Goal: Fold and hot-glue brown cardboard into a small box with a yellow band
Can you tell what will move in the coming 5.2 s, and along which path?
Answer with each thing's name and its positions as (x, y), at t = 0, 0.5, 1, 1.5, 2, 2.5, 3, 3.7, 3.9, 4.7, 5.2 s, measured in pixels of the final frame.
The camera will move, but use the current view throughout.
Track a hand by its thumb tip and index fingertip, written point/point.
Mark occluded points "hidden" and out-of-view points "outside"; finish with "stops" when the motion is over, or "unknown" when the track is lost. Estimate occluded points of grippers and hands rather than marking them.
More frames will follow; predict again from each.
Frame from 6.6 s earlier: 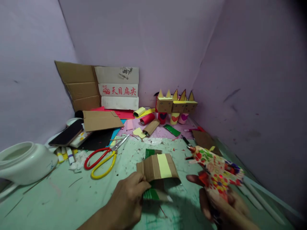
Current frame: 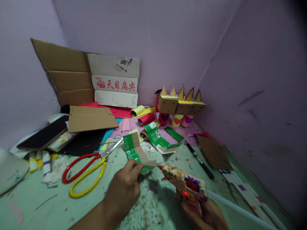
floral hot glue gun: hidden hidden hidden (177, 178) (179, 182) (179, 182) (179, 182) (179, 182) (179, 182) (183, 176) (176, 139)
cardboard strip with yellow band: (159, 140) (159, 140) (159, 140) (159, 140) (159, 140) (157, 138) (154, 136) (130, 157) (133, 155) (137, 156) (137, 156)
green and brown cardboard strip: (138, 155) (139, 156) (136, 149) (141, 155) (146, 164) (146, 165) (146, 163) (143, 168) (143, 169) (142, 170) (145, 175)
left hand: (131, 178)/(146, 169) (132, 177)/(147, 170) (134, 165)/(142, 167) (137, 172)/(139, 179) (139, 175)/(137, 188) (139, 176)/(137, 189) (138, 174)/(138, 186) (136, 169)/(133, 180) (135, 169)/(128, 181) (136, 169)/(128, 179) (139, 173)/(133, 185)

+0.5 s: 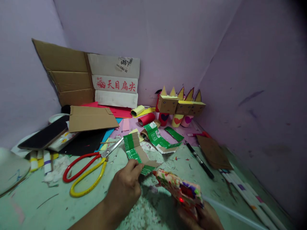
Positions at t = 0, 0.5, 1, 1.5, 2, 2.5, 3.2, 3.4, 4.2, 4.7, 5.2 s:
floral hot glue gun: hidden hidden (177, 178) (179, 182) (179, 182) (179, 182) (179, 182) (179, 182) (183, 175) (176, 139) (176, 143)
cardboard strip with yellow band: (159, 140) (159, 140) (159, 140) (159, 140) (158, 138) (154, 136) (131, 156) (133, 155) (138, 155) stops
green and brown cardboard strip: (139, 155) (136, 149) (142, 155) (146, 163) (146, 164) (146, 163) (143, 168) (143, 168) (142, 169) (145, 174) (147, 177)
left hand: (132, 177)/(147, 169) (134, 164)/(142, 167) (137, 171)/(139, 179) (139, 175)/(138, 187) (139, 175)/(138, 188) (138, 174)/(138, 185) (136, 168)/(133, 179) (135, 168)/(129, 180) (136, 168)/(128, 179) (139, 173)/(133, 184) (138, 178)/(134, 188)

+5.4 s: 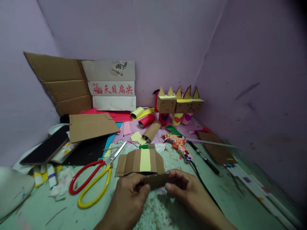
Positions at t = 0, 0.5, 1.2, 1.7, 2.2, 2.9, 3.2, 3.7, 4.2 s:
cardboard strip with yellow band: (143, 160) (147, 159) (148, 160) (149, 162) (153, 164) (153, 165) (151, 161) (151, 165) (152, 165)
left hand: (148, 187)/(150, 198) (141, 150)/(144, 147) (147, 148)/(140, 154) (148, 149)/(142, 152) (151, 152)/(146, 155) (150, 151)/(147, 156) (147, 148)/(143, 154) (150, 151)/(146, 156) (150, 151)/(147, 157)
right hand: (164, 186)/(165, 181) (166, 177)/(165, 179) (168, 177)/(161, 182) (162, 177)/(160, 184) (161, 178)/(161, 182) (161, 177)/(163, 183) (162, 177)/(163, 183) stops

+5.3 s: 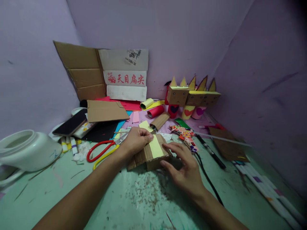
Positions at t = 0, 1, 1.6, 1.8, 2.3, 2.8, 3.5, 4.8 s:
cardboard strip with yellow band: (154, 148) (154, 148) (154, 147) (151, 144) (149, 141) (154, 145) (154, 146) (153, 150)
left hand: (154, 137)/(152, 142) (154, 137)/(151, 142) (154, 136)/(149, 141) (151, 134)/(148, 139) (150, 131)/(146, 135) (154, 135)/(150, 139) (153, 136)/(150, 142) (137, 137)/(137, 139)
right hand: (164, 159)/(163, 146) (166, 160)/(170, 162) (165, 159)/(163, 159) (164, 160)/(161, 167) (166, 159)/(164, 168) (166, 159)/(167, 169) (165, 160)/(163, 165) (165, 157)/(160, 152)

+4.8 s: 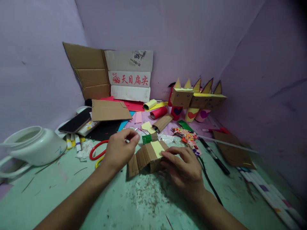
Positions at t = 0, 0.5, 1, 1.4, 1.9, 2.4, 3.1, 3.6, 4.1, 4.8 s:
cardboard strip with yellow band: (154, 151) (158, 153) (161, 153) (161, 152) (162, 152) (163, 152) (164, 153) (165, 152) (165, 153) (165, 149)
green and brown cardboard strip: (156, 166) (158, 167) (158, 168) (165, 166) (167, 165) (165, 167) (164, 169) (160, 165) (167, 165) (159, 164)
left hand: (139, 138)/(140, 140) (152, 135)/(153, 146) (160, 149)/(160, 143) (164, 172)/(158, 138) (163, 171)/(157, 137) (164, 175)/(159, 138) (162, 175)/(160, 141) (164, 176)/(165, 137) (162, 161)/(168, 149) (155, 153)/(151, 150)
right hand: (167, 159)/(162, 153) (169, 160)/(169, 161) (171, 161)/(170, 162) (170, 161)/(169, 161) (176, 145)/(171, 139) (168, 168)/(166, 137) (165, 174)/(167, 135) (163, 168)/(163, 137) (162, 167)/(160, 141) (163, 166)/(166, 135)

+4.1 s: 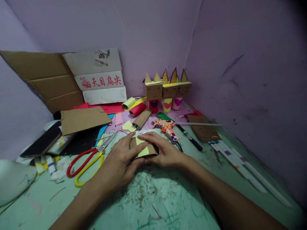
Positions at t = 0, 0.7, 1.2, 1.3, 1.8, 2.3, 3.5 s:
cardboard strip with yellow band: (143, 149) (141, 145) (145, 137) (146, 135) (144, 137) (148, 145) (148, 156)
green and brown cardboard strip: (146, 160) (139, 161) (142, 150) (143, 148) (141, 152) (145, 155) (146, 170)
left hand: (141, 157)/(146, 144) (129, 152)/(127, 151) (136, 149)/(139, 149) (136, 148)/(139, 147) (134, 145)/(137, 151) (140, 150)/(140, 162) (145, 168)/(143, 176)
right hand: (142, 163)/(137, 138) (143, 162)/(142, 131) (144, 149)/(150, 126) (143, 148)/(150, 125) (147, 148)/(148, 126) (147, 140)/(147, 134) (147, 155)/(145, 152)

